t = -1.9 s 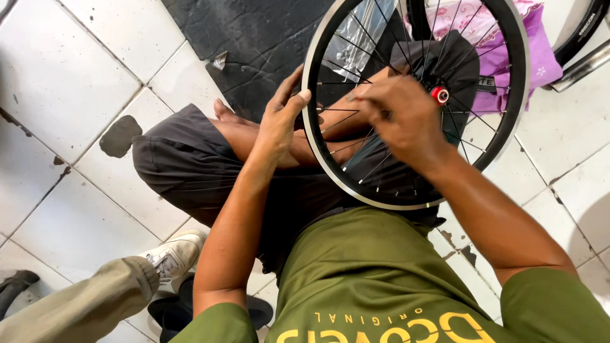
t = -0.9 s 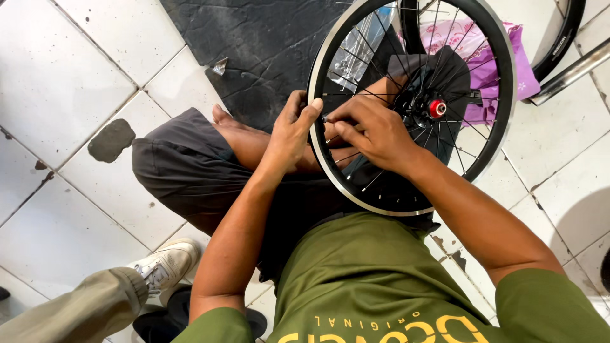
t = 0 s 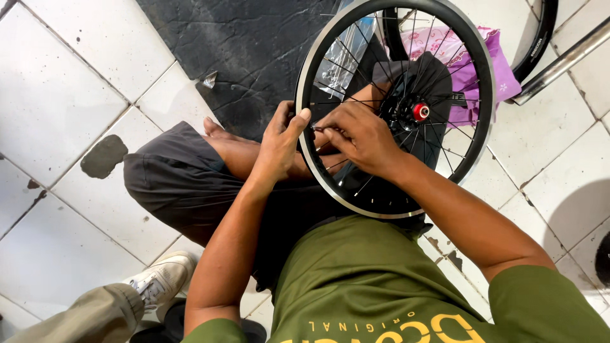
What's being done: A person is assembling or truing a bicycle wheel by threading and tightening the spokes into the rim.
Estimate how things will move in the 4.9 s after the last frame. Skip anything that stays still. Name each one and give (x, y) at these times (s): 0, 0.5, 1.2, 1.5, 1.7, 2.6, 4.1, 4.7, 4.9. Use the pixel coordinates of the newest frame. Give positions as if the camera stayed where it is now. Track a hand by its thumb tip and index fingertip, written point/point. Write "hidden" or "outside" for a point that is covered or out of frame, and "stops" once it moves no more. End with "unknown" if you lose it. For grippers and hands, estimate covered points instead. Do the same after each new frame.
small red spoke wrench: (321, 129) (321, 128) (325, 134) (323, 158) (325, 158) (322, 160) (320, 120) (321, 121) (318, 117)
right hand: (321, 129)/(317, 124) (321, 129)/(320, 122) (328, 138)/(323, 119) (329, 158)/(324, 150) (328, 168)/(328, 158) (330, 165)/(328, 159) (320, 131)/(317, 115) (311, 134)/(317, 110) (320, 126)/(317, 105)

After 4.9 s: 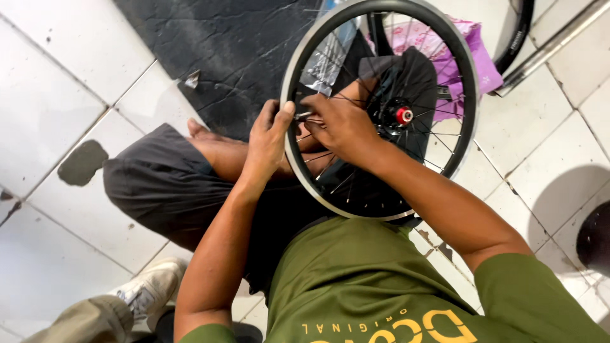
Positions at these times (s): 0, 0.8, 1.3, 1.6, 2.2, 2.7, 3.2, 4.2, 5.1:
black spoked bicycle wheel with red hub: (382, 108) (386, 110) (383, 111) (381, 112) (371, 104) stops
small red spoke wrench: (306, 115) (314, 121) (312, 118) (311, 121) (312, 121) (293, 116) (296, 113) stops
left hand: (297, 105)/(295, 116) (293, 105)/(293, 118) (301, 111)/(291, 120) (306, 119)/(300, 122) (268, 87)/(284, 95) (270, 90)/(280, 93) (274, 95)/(282, 98) (269, 94)/(281, 98) (287, 110)/(280, 100)
right hand: (308, 125)/(304, 104) (306, 127)/(309, 115) (316, 127)/(307, 109) (307, 133)/(306, 116) (318, 131)/(315, 127) (296, 117)/(289, 112) (298, 122)/(293, 110) (302, 121)/(294, 99) (298, 119)/(297, 107)

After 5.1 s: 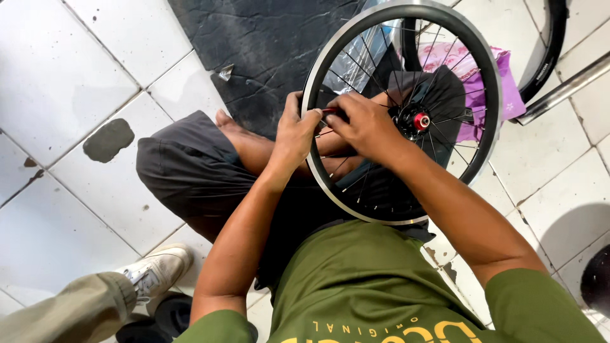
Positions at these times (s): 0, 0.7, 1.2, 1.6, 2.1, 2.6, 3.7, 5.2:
small red spoke wrench: (330, 111) (323, 144) (330, 105) (322, 108) (324, 113) (327, 116) (325, 117) (325, 124)
left hand: (318, 109)/(312, 98) (309, 86)/(312, 87) (296, 89)/(305, 92) (298, 89)/(305, 93) (309, 93)/(307, 101) (314, 102)/(306, 99) (314, 101)/(308, 100) (313, 95)/(311, 102)
right hand: (329, 118)/(329, 107) (326, 150)/(331, 136) (323, 114)/(322, 97) (321, 112)/(317, 113) (321, 122)/(321, 105) (324, 123)/(323, 108) (328, 120)/(326, 114) (326, 131)/(331, 124)

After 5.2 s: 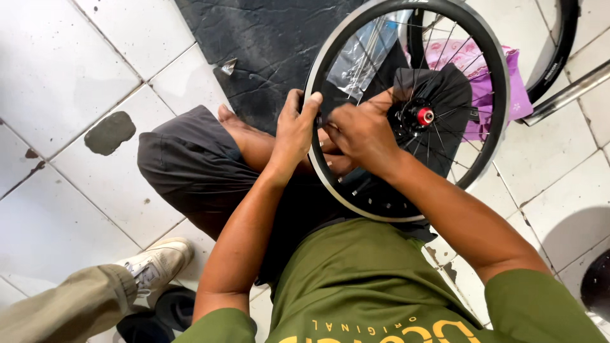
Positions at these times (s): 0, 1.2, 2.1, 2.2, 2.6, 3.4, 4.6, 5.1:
small red spoke wrench: (327, 124) (320, 108) (328, 115) (327, 116) (332, 114) (338, 115) hidden (397, 88)
left hand: (316, 94)/(313, 101) (306, 87)/(308, 89) (315, 95)/(306, 91) (314, 95)/(306, 91) (315, 105)/(305, 96) (321, 108)/(313, 95) (313, 97)/(309, 93) (301, 88)/(309, 88)
right hand: (328, 130)/(333, 124) (325, 110)/(319, 105) (330, 120)/(324, 101) (322, 125)/(321, 100) (326, 123)/(326, 106) (328, 124)/(332, 110) (355, 139)/(352, 131) (408, 90)/(408, 86)

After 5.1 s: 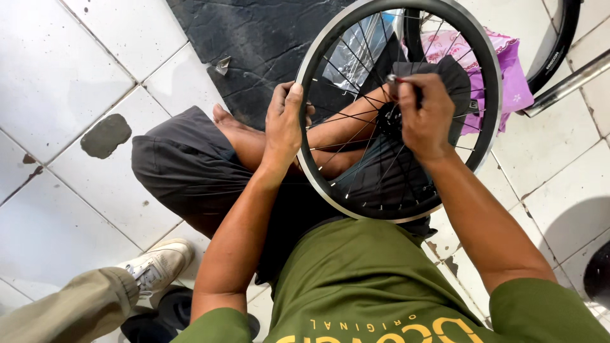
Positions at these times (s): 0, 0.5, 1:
small red spoke wrench: (394, 82) (317, 102) (323, 107)
left hand: (296, 85)/(304, 85) (295, 87)/(302, 88) (309, 96)/(300, 88)
right hand: (405, 84)/(405, 80) (322, 107)/(318, 101) (330, 113)/(324, 99)

